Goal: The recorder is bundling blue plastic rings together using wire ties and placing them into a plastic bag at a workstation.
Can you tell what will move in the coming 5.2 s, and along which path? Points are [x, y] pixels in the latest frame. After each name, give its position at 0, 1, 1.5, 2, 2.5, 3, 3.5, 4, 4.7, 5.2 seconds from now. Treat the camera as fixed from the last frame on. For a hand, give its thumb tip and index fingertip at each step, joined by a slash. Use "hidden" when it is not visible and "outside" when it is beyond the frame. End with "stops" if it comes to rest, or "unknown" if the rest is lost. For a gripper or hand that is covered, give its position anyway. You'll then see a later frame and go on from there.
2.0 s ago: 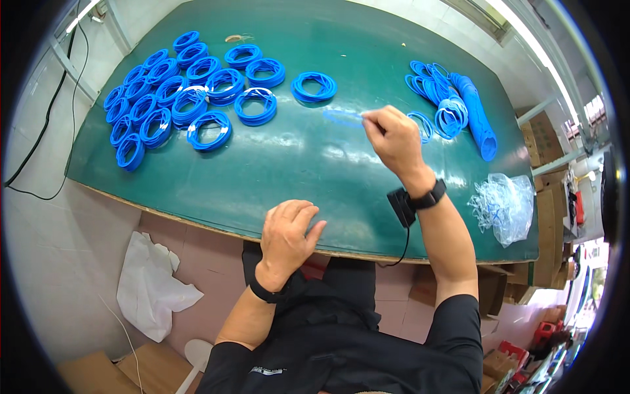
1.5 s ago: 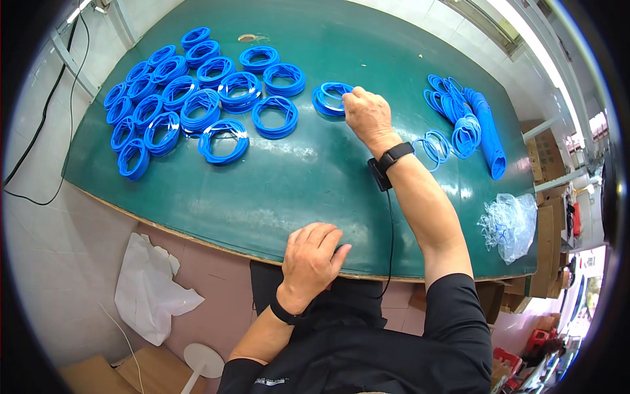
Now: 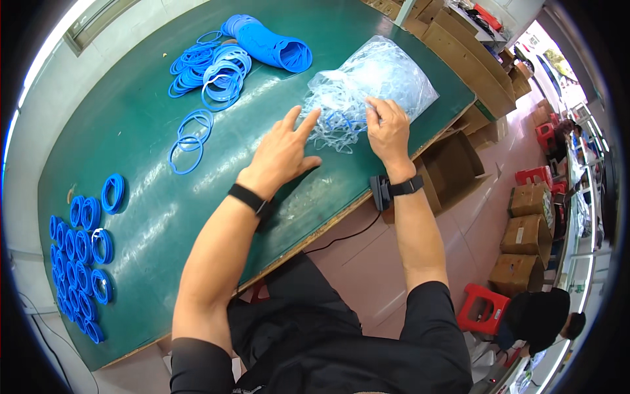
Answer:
clear plastic bag of scraps: [382, 84] [398, 101] [390, 95] [391, 97] [395, 99] [389, 102] [391, 101] [389, 105] [386, 101] [386, 96]
tangle of clear plastic strips: [333, 120] [354, 101] [359, 95] [362, 102] [364, 102] hidden hidden hidden hidden hidden
left hand: [312, 157]/[317, 110] [351, 115]/[349, 95] [359, 102]/[347, 90] [356, 145]/[364, 122] [349, 125]/[358, 104] [316, 103]/[311, 93] [349, 140]/[341, 127] [356, 129]/[355, 121] [322, 98]/[312, 85] [329, 131]/[339, 125]
right hand: [369, 108]/[367, 97] [354, 150]/[346, 145] [365, 147]/[371, 131] [359, 143]/[361, 137] [360, 143]/[358, 138] [369, 142]/[362, 138] [372, 142]/[363, 141] [366, 145]/[351, 148] [397, 128]/[390, 124] [344, 133]/[344, 127]

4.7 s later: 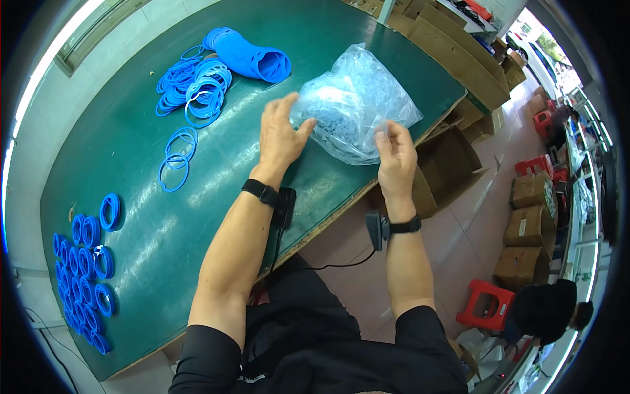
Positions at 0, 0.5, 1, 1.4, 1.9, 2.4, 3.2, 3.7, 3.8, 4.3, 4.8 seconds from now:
clear plastic bag of scraps: [357, 106] [362, 100] [363, 93] [361, 93] [361, 79] [349, 85] [332, 97] stops
left hand: [300, 107]/[289, 95] [310, 140]/[320, 132] [310, 146]/[320, 140] [300, 130]/[306, 125] [288, 140]/[284, 125] [236, 267]/[228, 248] [206, 287]/[197, 279] stops
right hand: [378, 132]/[371, 128] [329, 140]/[329, 133] [328, 103]/[334, 92] [330, 139]/[334, 130] [315, 114]/[327, 100] [317, 114]/[310, 113] [199, 152]/[205, 139] [202, 142]/[210, 138] [200, 143]/[208, 138] [199, 144]/[202, 137] [195, 155]/[197, 150]

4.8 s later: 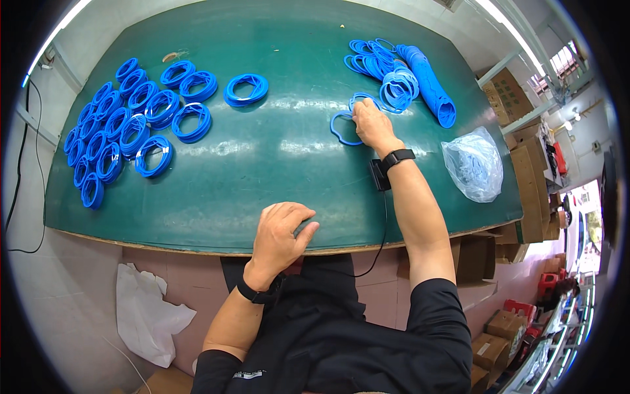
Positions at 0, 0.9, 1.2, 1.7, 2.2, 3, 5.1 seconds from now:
notched blue plastic ring: [348, 128] [313, 203] [310, 198] [323, 195] [318, 201] [316, 211] [310, 211]
left hand: [314, 225]/[311, 216] [291, 205]/[289, 198] [290, 200]/[286, 193] [306, 214]/[301, 195] [309, 222]/[304, 206] [310, 233]/[303, 207] [312, 234]/[303, 203]
right hand: [352, 118]/[357, 116] [315, 192]/[312, 203] [328, 208]/[323, 210] [311, 221]/[309, 206] [327, 213]/[329, 194] [313, 208]/[306, 190] [312, 207]/[305, 192]

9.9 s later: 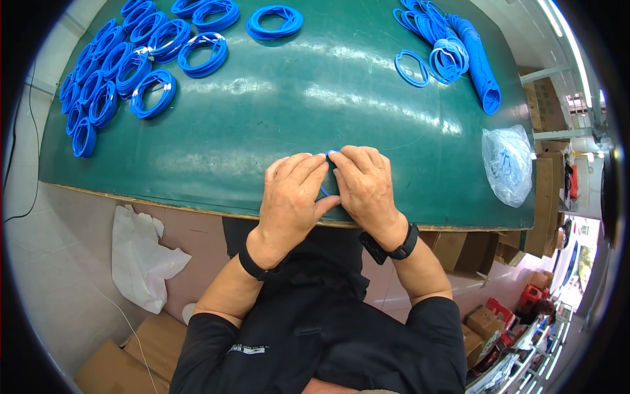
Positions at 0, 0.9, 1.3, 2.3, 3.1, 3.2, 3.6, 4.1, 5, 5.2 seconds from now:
left hand: [330, 201]/[326, 165] [333, 201]/[327, 165] [335, 201]/[329, 166] [335, 199]/[331, 154] [333, 197]/[332, 144] stops
right hand: [339, 170]/[332, 153] [339, 168]/[335, 151] [339, 157]/[338, 147] [348, 158]/[346, 154] [344, 161]/[345, 154] [343, 161]/[344, 153] [338, 154]/[339, 150] [338, 157]/[335, 149] [343, 155]/[343, 153] [345, 163]/[346, 161]

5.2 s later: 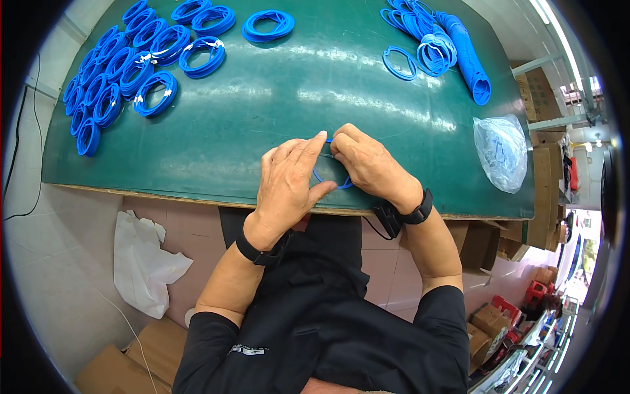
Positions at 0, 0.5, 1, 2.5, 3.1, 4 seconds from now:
thin clear plastic strip: hidden [338, 170] [364, 180] [491, 161] hidden hidden
left hand: [328, 186]/[324, 133] [326, 184]/[322, 145] [320, 185]/[316, 148] stops
right hand: [338, 154]/[339, 151] [355, 168]/[356, 167] [382, 187]/[379, 183] [505, 165]/[504, 162] [488, 160]/[495, 157] [492, 176]/[505, 175]

